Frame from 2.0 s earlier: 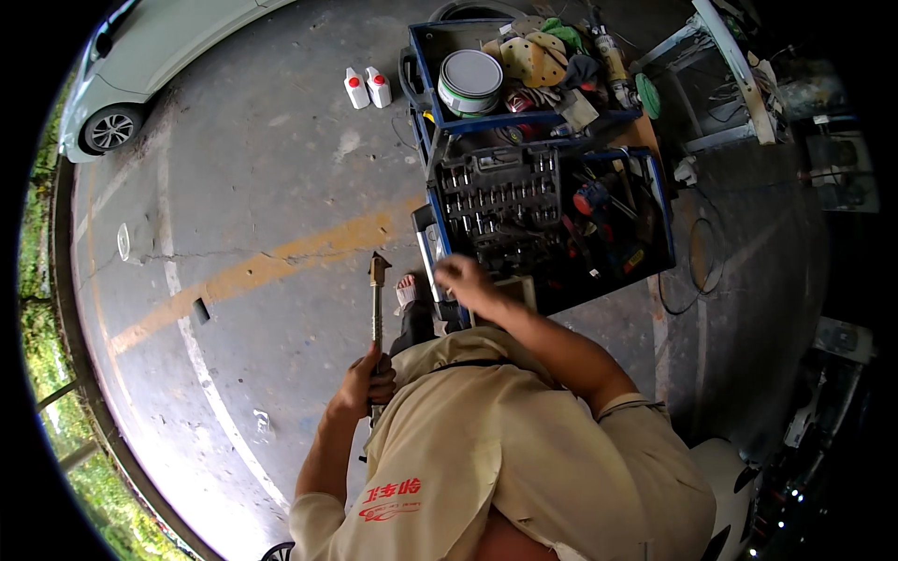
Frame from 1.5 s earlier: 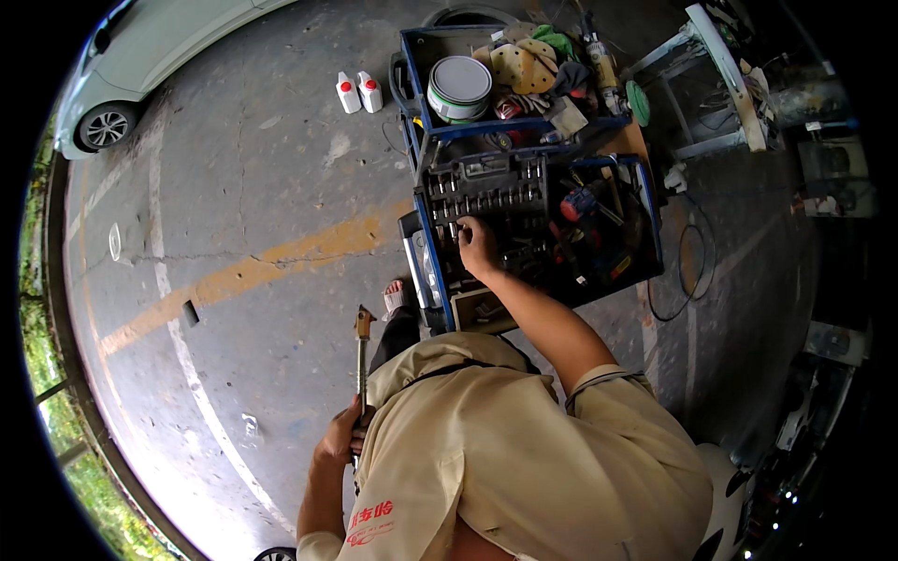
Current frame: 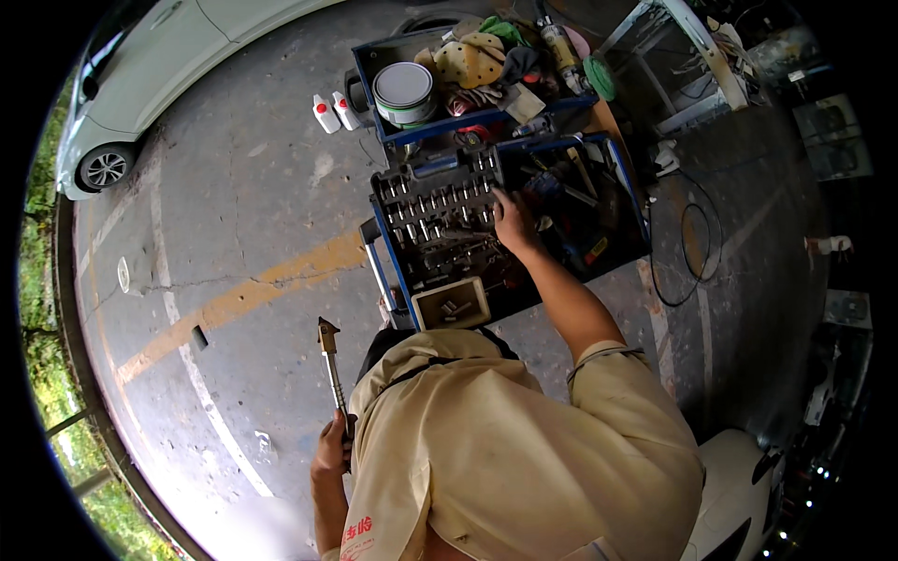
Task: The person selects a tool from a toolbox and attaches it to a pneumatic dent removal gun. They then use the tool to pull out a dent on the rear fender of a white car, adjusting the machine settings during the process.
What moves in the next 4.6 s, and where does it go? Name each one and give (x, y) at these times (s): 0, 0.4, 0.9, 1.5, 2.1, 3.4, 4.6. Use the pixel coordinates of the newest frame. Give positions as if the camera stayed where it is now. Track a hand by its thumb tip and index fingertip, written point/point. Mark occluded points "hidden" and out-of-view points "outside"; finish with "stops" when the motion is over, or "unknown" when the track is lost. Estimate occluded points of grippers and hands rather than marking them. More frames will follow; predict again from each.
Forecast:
metal dent puller rod with brass head and spring: (338, 396) (343, 390) (362, 389) (362, 395) (361, 391) (327, 380) (306, 342)
small chrome socket: (497, 201) (495, 188) (362, 279) (347, 311) (350, 310) (355, 385) (347, 342)
left hand: (337, 409)/(355, 423) (340, 405)/(355, 426) (356, 396)/(371, 423) (361, 400)/(378, 419) (360, 399)/(377, 420) (353, 392)/(358, 396) (337, 347)/(349, 351)
right hand: (495, 205)/(494, 188) (483, 188)/(489, 185) (382, 285)/(358, 276) (361, 309)/(349, 301) (358, 314)/(355, 305) (437, 230)/(428, 239) (367, 336)/(349, 321)

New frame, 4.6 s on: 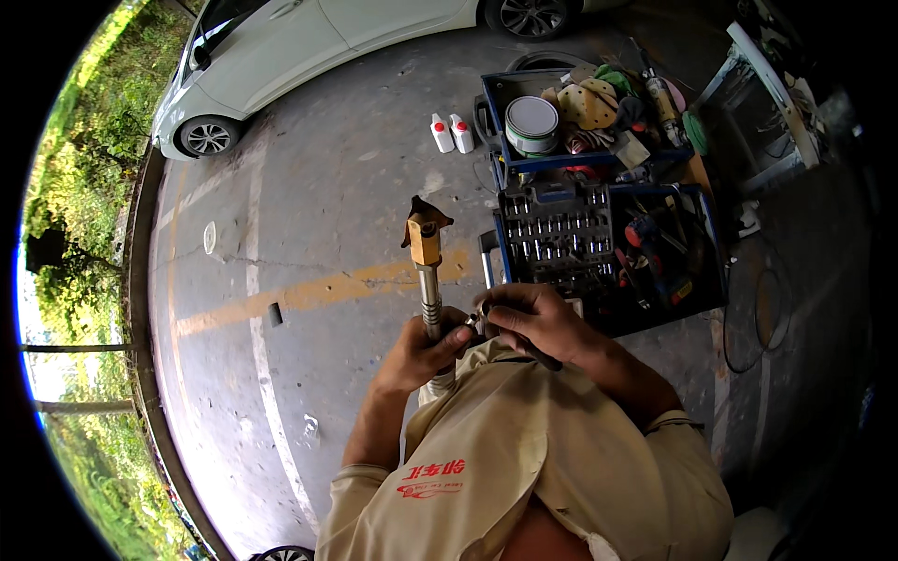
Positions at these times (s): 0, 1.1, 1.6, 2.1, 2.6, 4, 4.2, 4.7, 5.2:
metal dent puller rod with brass head and spring: (432, 316) (475, 265) (524, 274) (493, 288) (495, 291) (505, 291) (503, 294) (491, 296) (486, 293)
small chrome socket: (471, 323) (511, 260) (564, 280) (581, 287) (526, 276) hidden hidden (507, 259) (498, 278)
ratchet wrench with dark handle: (516, 341) (540, 279) (578, 298) (590, 317) (558, 303) (539, 289) (530, 290) (510, 293) (508, 305)
left hand: (464, 324)/(469, 333) (505, 277)/(501, 288) (548, 283)/(547, 284) (514, 281)/(506, 298) (477, 273)/(503, 239) (481, 256)/(511, 249) (476, 250)/(514, 243) (483, 262)/(498, 236) (472, 263)/(502, 237)
right hand: (495, 319)/(477, 305) (534, 275)/(528, 255) (550, 286)/(556, 274) (570, 289)/(574, 289) (532, 287)/(537, 271) (519, 291)/(517, 276) (518, 276)/(516, 263) (502, 274)/(511, 264) (501, 303)/(483, 272)

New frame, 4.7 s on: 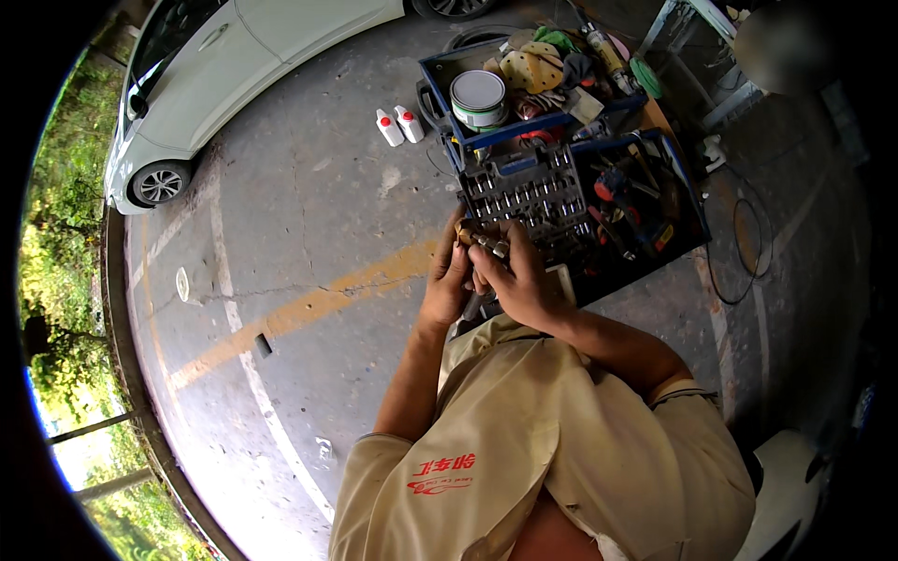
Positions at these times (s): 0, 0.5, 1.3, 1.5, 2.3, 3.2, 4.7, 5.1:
metal dent puller rod with brass head and spring: (471, 280) (466, 279) (464, 267) (465, 268) (454, 271) (461, 285) (482, 323) (488, 319)
small chrome socket: (480, 240) (475, 261) (458, 226) (447, 228) (428, 248) (449, 253) hidden hidden
ratchet wrench with dark handle: (491, 273) (492, 286) (498, 244) (484, 249) (474, 258) (478, 269) (555, 285) (565, 285)
left hand: (456, 248)/(466, 217) (445, 251)/(470, 218) (436, 236)/(455, 212) (428, 240)/(440, 211) (393, 254)/(419, 228) (456, 259)/(464, 249) (516, 299)/(502, 317) (518, 294)/(507, 313)
right hand: (478, 256)/(485, 244) (484, 287)/(458, 258) (485, 249)/(472, 220) (471, 253)/(462, 223) (459, 262)/(442, 248) (448, 260)/(459, 249) (541, 319)/(544, 316) (555, 308)/(555, 310)

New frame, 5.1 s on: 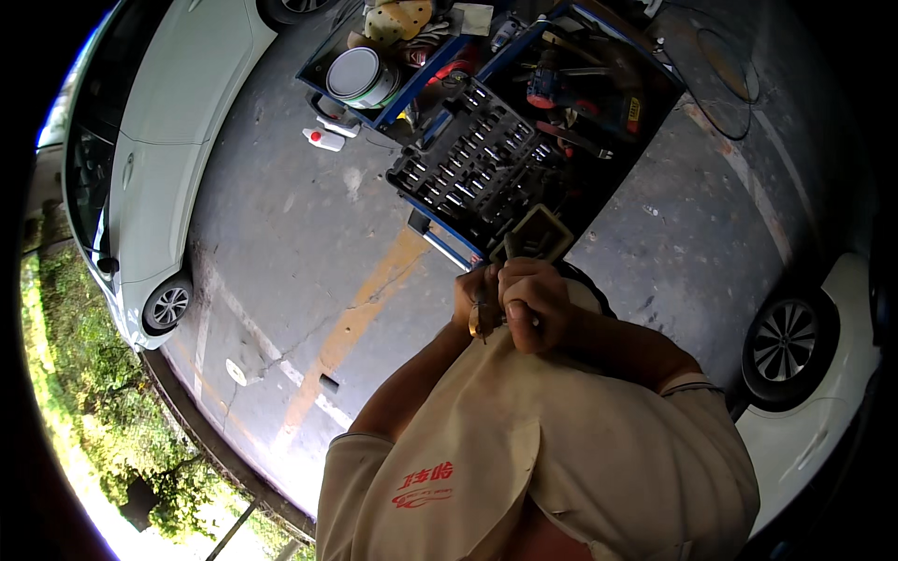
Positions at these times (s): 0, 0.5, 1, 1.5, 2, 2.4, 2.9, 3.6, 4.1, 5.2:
metal dent puller rod with brass head and spring: (478, 302) (478, 296) (475, 294) (458, 287) (434, 305) (438, 306) (494, 350) (513, 342) (486, 361) (319, 370)
ratchet wrench with dark handle: (514, 269) (516, 286) (516, 294) (513, 240) (453, 200) (457, 227) (554, 270) (565, 264) (554, 254) (262, 336)
left hand: (497, 263)/(496, 285) (498, 266)/(495, 282) (492, 261)/(493, 275) (503, 275)/(494, 263) (464, 294)/(455, 279) (467, 299)/(461, 330) (526, 353)/(526, 382) (541, 342)/(531, 375) (516, 362)/(518, 391) (319, 367)/(332, 392)
right hand: (511, 301)/(513, 302) (513, 296)/(515, 302) (509, 286)/(511, 296) (473, 322)/(488, 318) (424, 316)/(427, 307) (470, 249)/(420, 230) (556, 301)/(518, 288) (546, 279)/(537, 261) (523, 264)/(529, 250) (263, 356)/(260, 345)

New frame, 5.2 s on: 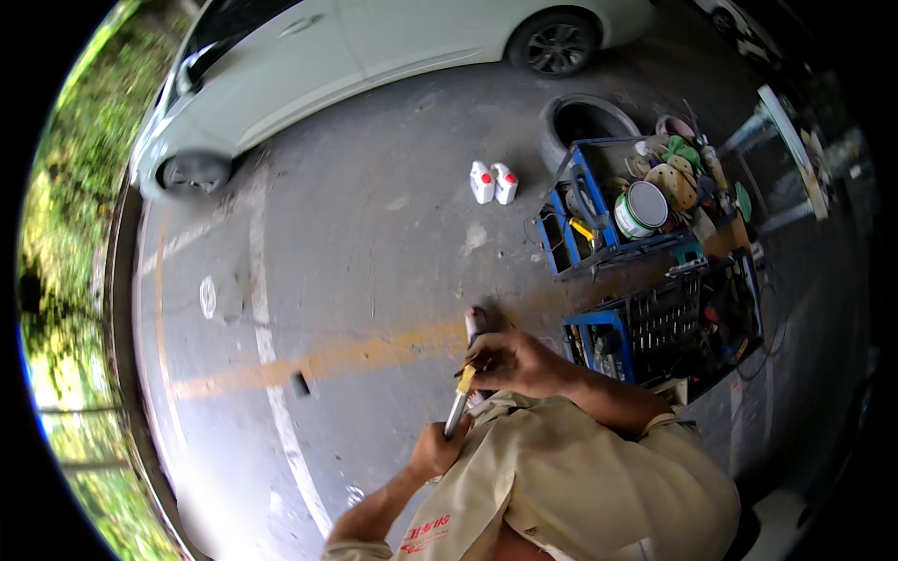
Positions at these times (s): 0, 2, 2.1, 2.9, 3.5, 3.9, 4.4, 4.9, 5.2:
metal dent puller rod with brass head and spring: (455, 418) (617, 22) (640, 23) (679, 13) outside outside outside outside outside
ratchet wrench with dark handle: (491, 362) hidden hidden (706, 14) (670, 2) outside outside outside outside
left hand: (467, 418)/(449, 446) (619, 22)/(610, 20) (641, 24)/(631, 22) (684, 16)/(679, 16) outside outside outside outside outside
right hand: (476, 385)/(466, 366) outside outside/(664, 2) (704, 11)/(704, 13) (699, 67)/(698, 71) (689, 22)/(691, 25) outside outside outside

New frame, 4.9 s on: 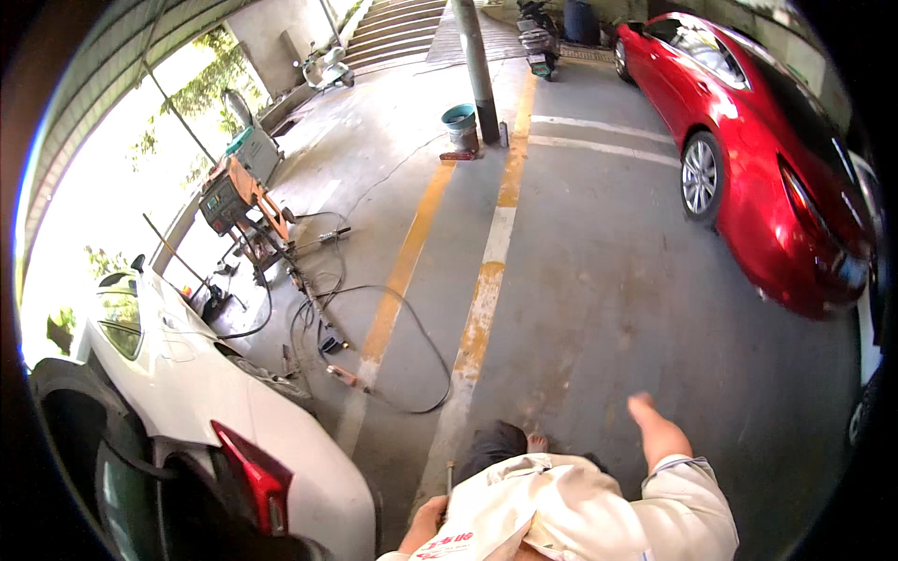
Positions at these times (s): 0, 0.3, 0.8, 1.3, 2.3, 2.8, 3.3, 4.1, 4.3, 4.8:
metal dent puller rod with brass head and spring: (450, 491) (437, 370) (422, 186) (451, 138) (465, 130) (468, 130) (445, 115) (382, 213) (425, 192) (437, 214)
ratchet wrench with dark handle: (560, 409) (523, 264) (452, 176) hidden hidden hidden hidden hidden hidden hidden
left hand: (449, 500)/(451, 507) (440, 442)/(442, 449) (424, 182)/(429, 183) (405, 192)/(406, 200) (398, 166)/(400, 171) (393, 137)/(396, 142) (411, 150)/(416, 159) (377, 221)/(382, 215) (417, 200)/(420, 200) (436, 221)/(433, 228)
right hand: (629, 400)/(631, 402) (516, 263)/(516, 265) (445, 171)/(444, 183) (453, 145)/(455, 146) (465, 131)/(473, 131) (467, 131)/(476, 131) (449, 116)/(455, 114) (404, 145)/(402, 145) (382, 161)/(383, 161) (281, 280)/(282, 282)

